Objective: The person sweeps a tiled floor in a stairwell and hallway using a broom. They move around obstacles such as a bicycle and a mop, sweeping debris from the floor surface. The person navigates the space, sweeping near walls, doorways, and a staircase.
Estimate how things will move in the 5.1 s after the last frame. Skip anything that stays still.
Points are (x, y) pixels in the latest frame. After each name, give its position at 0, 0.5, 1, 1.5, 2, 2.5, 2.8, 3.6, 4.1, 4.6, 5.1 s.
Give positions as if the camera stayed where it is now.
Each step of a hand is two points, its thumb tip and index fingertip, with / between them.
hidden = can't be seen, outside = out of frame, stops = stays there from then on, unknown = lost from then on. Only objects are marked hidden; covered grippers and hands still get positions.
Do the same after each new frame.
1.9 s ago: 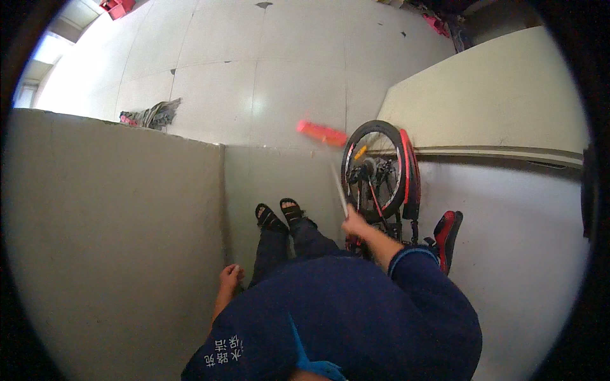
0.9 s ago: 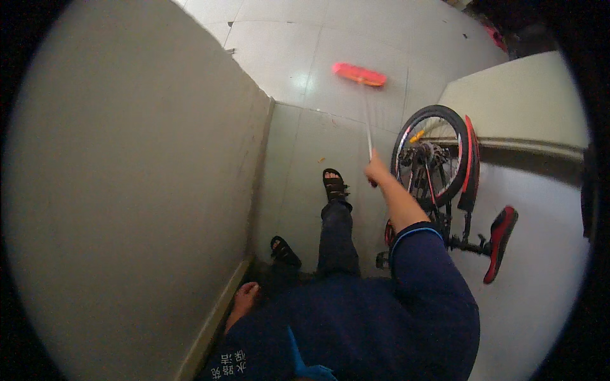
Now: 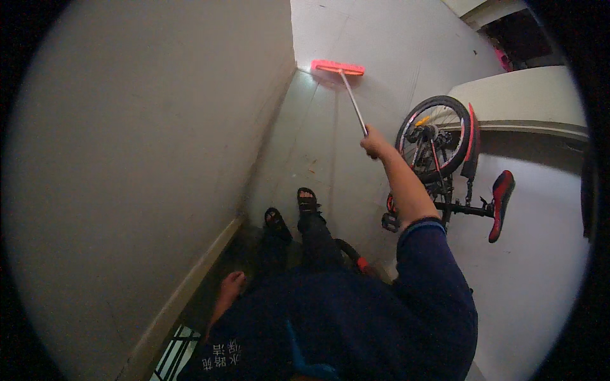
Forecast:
red broom with metal handle: (340, 70) (309, 139) (281, 235) (353, 217) (273, 254) (244, 246) (258, 241) (237, 285) (239, 294) (257, 281) (281, 274)
dark long-handled dustpan: hidden hidden hidden hidden hidden (232, 351) (232, 351) (224, 349) (220, 353) (218, 348) (249, 311)
left hand: (241, 276)/(241, 274) (234, 290)/(234, 288) (219, 305)/(218, 304) (229, 318)/(230, 315) (226, 325)/(227, 322) (242, 352)/(243, 349) (261, 365)/(262, 362) (230, 363)/(228, 360) (224, 368)/(223, 364) (222, 364)/(218, 359) (239, 324)/(236, 318)
right hand: (363, 145)/(364, 133) (344, 241)/(344, 219) (323, 309)/(330, 290) (338, 267)/(342, 259) (307, 318)/(310, 302) (305, 292)/(300, 281) (324, 280)/(327, 274) (299, 335)/(302, 326) (289, 341)/(293, 334) (310, 325)/(308, 315) (326, 325)/(329, 316)

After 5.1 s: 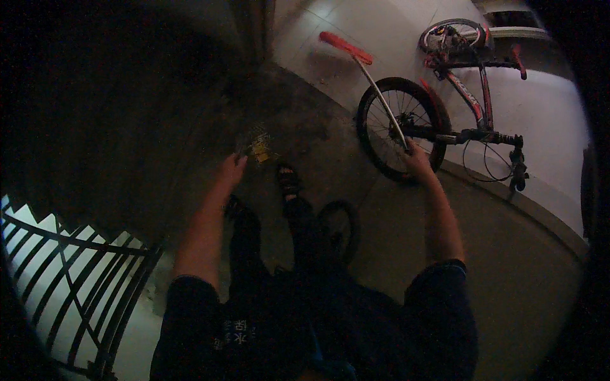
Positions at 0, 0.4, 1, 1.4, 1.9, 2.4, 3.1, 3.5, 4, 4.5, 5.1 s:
red broom with metal handle: (351, 52) (305, 99) (295, 98) (328, 76) (308, 134) (263, 160) (181, 236) (186, 268) (257, 248) (177, 306) (161, 296)
dark long-handled dustpan: (258, 150) (265, 139) (264, 143) (258, 151) (215, 191) (184, 234) (181, 291) (174, 306) (181, 310) (167, 323) (160, 331)
left hand: (244, 159)/(236, 156) (273, 155)/(263, 153) (270, 155)/(261, 154) (244, 173)/(236, 169) (197, 224)/(192, 216) (170, 274)/(165, 264) (167, 317)/(167, 312) (172, 330)/(169, 323) (172, 339)/(170, 334) (163, 343)/(162, 337) (155, 349)/(154, 345)
right hand: (398, 151)/(402, 137) (353, 225)/(357, 200) (353, 220)/(354, 195) (384, 204)/(389, 180) (332, 248)/(338, 226) (306, 257)/(312, 242) (249, 300)/(245, 288) (256, 327)/(258, 317) (248, 280)/(253, 269) (215, 348)/(217, 339) (194, 327)/(196, 319)

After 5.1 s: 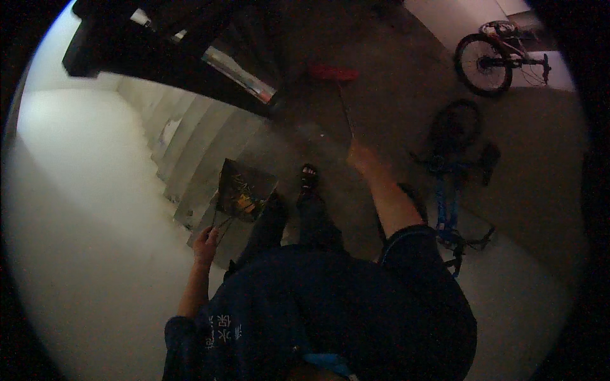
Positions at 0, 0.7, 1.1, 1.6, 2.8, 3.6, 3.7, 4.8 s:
red broom with metal handle: (335, 76) (298, 187) (387, 172) (383, 218) (299, 234) (259, 212) (262, 211) (315, 306)
dark long-handled dustpan: (244, 192) (221, 218) (252, 211) (262, 204) (252, 205) (248, 194) (248, 194) (244, 223)
left hand: (216, 229)/(213, 226) (209, 240)/(210, 235) (230, 223)/(224, 216) (236, 210)/(234, 205) (232, 206)/(234, 198) (237, 200)/(239, 198) (236, 200)/(237, 198) (223, 218)/(226, 211)
right hand: (351, 157)/(356, 146) (340, 269)/(346, 252) (390, 240)/(396, 233) (336, 286)/(348, 276) (247, 315)/(261, 308) (218, 318)/(236, 311) (221, 320)/(239, 314) (274, 316)/(284, 317)

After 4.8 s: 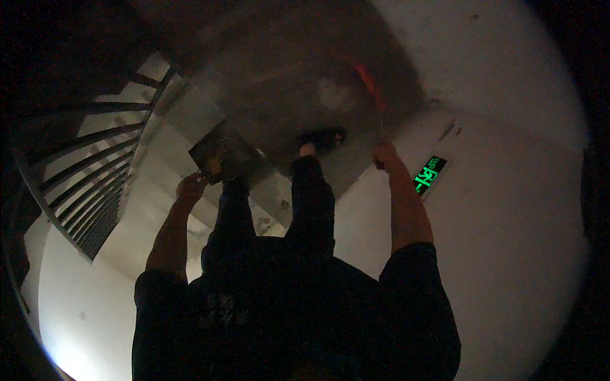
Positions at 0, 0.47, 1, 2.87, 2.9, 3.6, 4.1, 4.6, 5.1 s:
red broom with metal handle: (372, 92) (225, 142) (350, 79) hidden hidden hidden hidden hidden hidden
dark long-handled dustpan: (223, 154) (214, 160) (212, 136) hidden hidden hidden hidden hidden hidden
left hand: (206, 179)/(202, 174) (209, 178)/(206, 174) (174, 169)/(170, 165) outside outside outside unknown
right hand: (373, 154)/(378, 141) (334, 259)/(338, 230) (408, 210)/(413, 201) outside outside unknown

